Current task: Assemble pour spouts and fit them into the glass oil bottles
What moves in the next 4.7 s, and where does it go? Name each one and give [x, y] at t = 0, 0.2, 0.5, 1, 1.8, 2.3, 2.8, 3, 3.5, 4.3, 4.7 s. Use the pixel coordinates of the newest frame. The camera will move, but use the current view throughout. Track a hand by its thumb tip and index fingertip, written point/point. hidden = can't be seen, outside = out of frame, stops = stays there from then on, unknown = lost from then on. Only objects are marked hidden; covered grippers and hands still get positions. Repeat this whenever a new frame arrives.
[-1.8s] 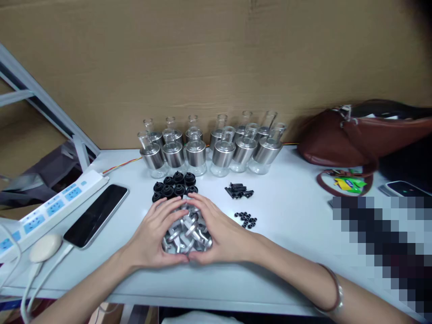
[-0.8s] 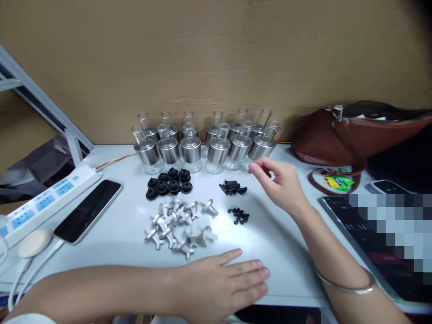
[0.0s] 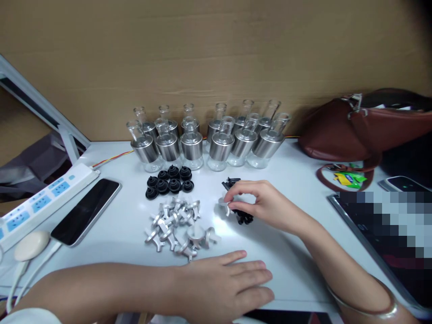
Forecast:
silver spout body: [222, 209] [240, 216] [250, 244] [246, 246] [249, 269] [248, 256] [243, 241] [242, 243] [241, 244] [242, 236] [238, 232]
left hand: outside/[268, 296] outside/[265, 283] [250, 290]/[258, 265] [241, 276]/[256, 276] [245, 288]/[248, 277] [243, 266]/[236, 246] [248, 270]/[249, 244] [243, 263]/[253, 245] [244, 265]/[248, 245] [243, 260]/[248, 231] [239, 254]/[242, 226]
right hand: [226, 203]/[226, 206] [245, 219]/[249, 215] [262, 253]/[269, 246] [254, 238]/[245, 229] [256, 292]/[252, 267] [265, 276]/[266, 247] [239, 235]/[254, 244] [239, 232]/[252, 243] [248, 193]/[248, 196] [240, 211]/[234, 209] [236, 204]/[237, 205]

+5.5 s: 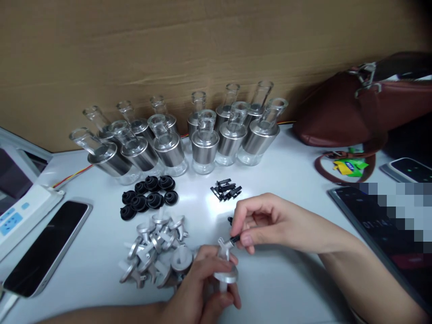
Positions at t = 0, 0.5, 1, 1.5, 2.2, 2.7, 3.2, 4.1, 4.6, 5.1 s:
silver spout body: [225, 270] [227, 270] [228, 273] [230, 279] [232, 285] [233, 272] [242, 215] [238, 209] [219, 225] [212, 225]
small black nozzle cap: [235, 239] [237, 241] [237, 245] [240, 249] [242, 254] hidden hidden hidden hidden hidden
black ribbed stopper: hidden hidden hidden hidden hidden hidden [155, 189] [149, 187] [193, 237] [195, 235]
left hand: [226, 299]/[231, 270] [226, 297]/[234, 269] [229, 307]/[235, 277] [234, 308]/[241, 279] [233, 315]/[235, 286] outside/[241, 266] [163, 183]/[161, 184] [156, 182]/[155, 186] [183, 231]/[157, 247] unknown
right hand: [238, 247]/[239, 239] [239, 249]/[240, 242] [237, 242]/[212, 232] [236, 242]/[221, 260] [237, 250]/[222, 267] [226, 249]/[225, 258] [239, 190]/[240, 206] [237, 186]/[240, 200] [227, 211]/[219, 216] [223, 219]/[215, 221]

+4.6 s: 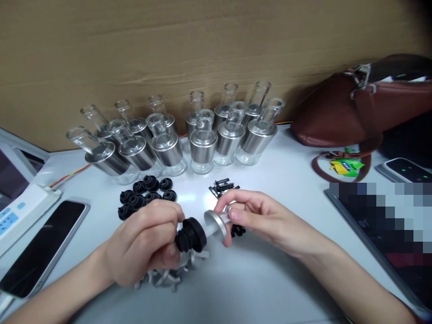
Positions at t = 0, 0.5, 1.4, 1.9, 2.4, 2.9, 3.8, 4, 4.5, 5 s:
silver spout body: [216, 224] [210, 224] [210, 229] [210, 232] [211, 222] [214, 230] [211, 228] [207, 231] [207, 220] [206, 214]
black ribbed stopper: [190, 236] [192, 234] [196, 231] [197, 234] [198, 222] [203, 231] [202, 227] [198, 228] [208, 232] [207, 223]
right hand: [224, 210]/[217, 215] [220, 218]/[212, 220] [215, 233]/[217, 227] [214, 236]/[216, 227] [213, 232]/[219, 223] [217, 235]/[220, 227] [207, 231]/[210, 234] [203, 240]/[197, 243] [209, 232]/[200, 220] [212, 236]/[196, 214]

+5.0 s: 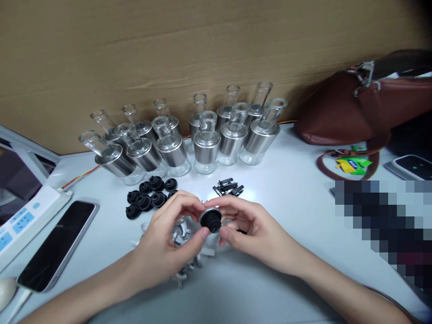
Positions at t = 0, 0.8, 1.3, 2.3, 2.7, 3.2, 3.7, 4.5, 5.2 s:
silver spout body: [211, 212] [208, 225] [209, 236] [211, 208] [210, 214] [213, 217] [217, 223] [214, 215] [214, 216]
small black nozzle cap: hidden hidden hidden [200, 193] [202, 195] [211, 202] [216, 209] [211, 199] [211, 201]
black ribbed stopper: [212, 221] [208, 234] [209, 245] [213, 219] [209, 228] [206, 235] [207, 234] stops
black spout lever: hidden hidden hidden hidden hidden [239, 190] [238, 190] [223, 197] [222, 204]
left hand: [202, 226]/[205, 215] [200, 242]/[208, 224] [197, 255]/[193, 242] [205, 226]/[217, 205] [208, 233]/[218, 213] [196, 227]/[217, 229] [197, 233]/[225, 233] [197, 221]/[219, 223] [197, 226]/[219, 225]
right hand: [217, 233]/[201, 213] [217, 249]/[205, 231] [219, 265]/[213, 247] [213, 229]/[219, 212] [213, 225]/[214, 222] [249, 182]/[245, 183] [239, 184]/[235, 185] [227, 202]/[231, 212] [223, 208]/[232, 221]

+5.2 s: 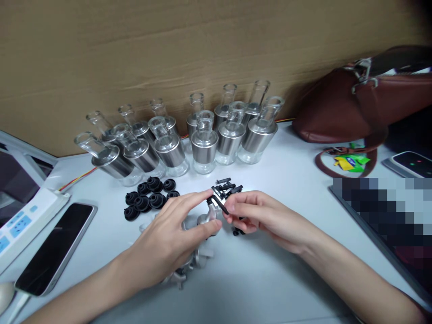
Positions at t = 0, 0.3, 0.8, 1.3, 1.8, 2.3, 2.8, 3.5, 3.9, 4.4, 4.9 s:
silver spout body: [212, 216] [212, 217] [214, 219] [214, 222] [222, 238] [221, 231] [240, 229] [230, 247] [224, 232] [253, 229] [239, 176]
small black nozzle cap: [209, 202] [209, 203] [209, 203] [211, 205] [213, 207] [215, 210] [218, 213] [209, 227] [202, 219] [226, 231] hidden
black ribbed stopper: [208, 237] [208, 239] [209, 241] [210, 244] [214, 263] [215, 254] [249, 242] [241, 263] [235, 241] [269, 232] [241, 191]
black spout lever: [220, 204] [220, 208] [221, 209] [223, 211] [229, 224] [226, 218] [222, 203] [217, 217] [215, 215] [233, 216] [244, 162]
left hand: [195, 226]/[217, 225] [197, 226]/[217, 224] [200, 233]/[220, 228] [199, 235]/[219, 231] [200, 246]/[226, 244] [202, 242]/[223, 238] [205, 233]/[214, 198] [199, 222]/[212, 209] [197, 218]/[207, 211] [200, 222]/[210, 207] [210, 225]/[211, 208]
right hand: [220, 209]/[230, 222] [220, 215]/[230, 226] [224, 214]/[232, 226] [223, 217]/[232, 228] [232, 227]/[208, 237] [229, 218]/[209, 226] [230, 205]/[223, 236] [221, 218]/[210, 241] [223, 203]/[199, 220] [233, 198]/[217, 232] [243, 163]/[227, 158]

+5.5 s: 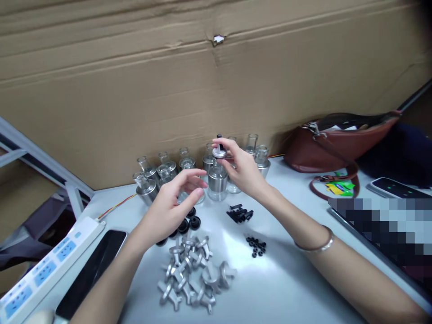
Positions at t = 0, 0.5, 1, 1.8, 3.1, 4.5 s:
silver spout body: [219, 152] [218, 169] [226, 197] [233, 202] [229, 219] [206, 181]
black ribbed stopper: [219, 159] [218, 177] [228, 207] hidden hidden hidden
black spout lever: [220, 142] [218, 161] [224, 186] [236, 191] [230, 208] [197, 179]
glass oil bottle with steel sleeve: [217, 180] [218, 197] [224, 226] [227, 226] [227, 238] [214, 197]
left hand: [203, 189]/[207, 177] [209, 191]/[203, 164] [229, 209]/[226, 183] [218, 196]/[243, 200] [226, 200]/[250, 224] [200, 184]/[213, 180]
right hand: [221, 161]/[211, 144] [215, 181]/[207, 160] [230, 206]/[210, 186] [236, 199]/[230, 194] [225, 214]/[222, 217] [217, 208]/[196, 167]

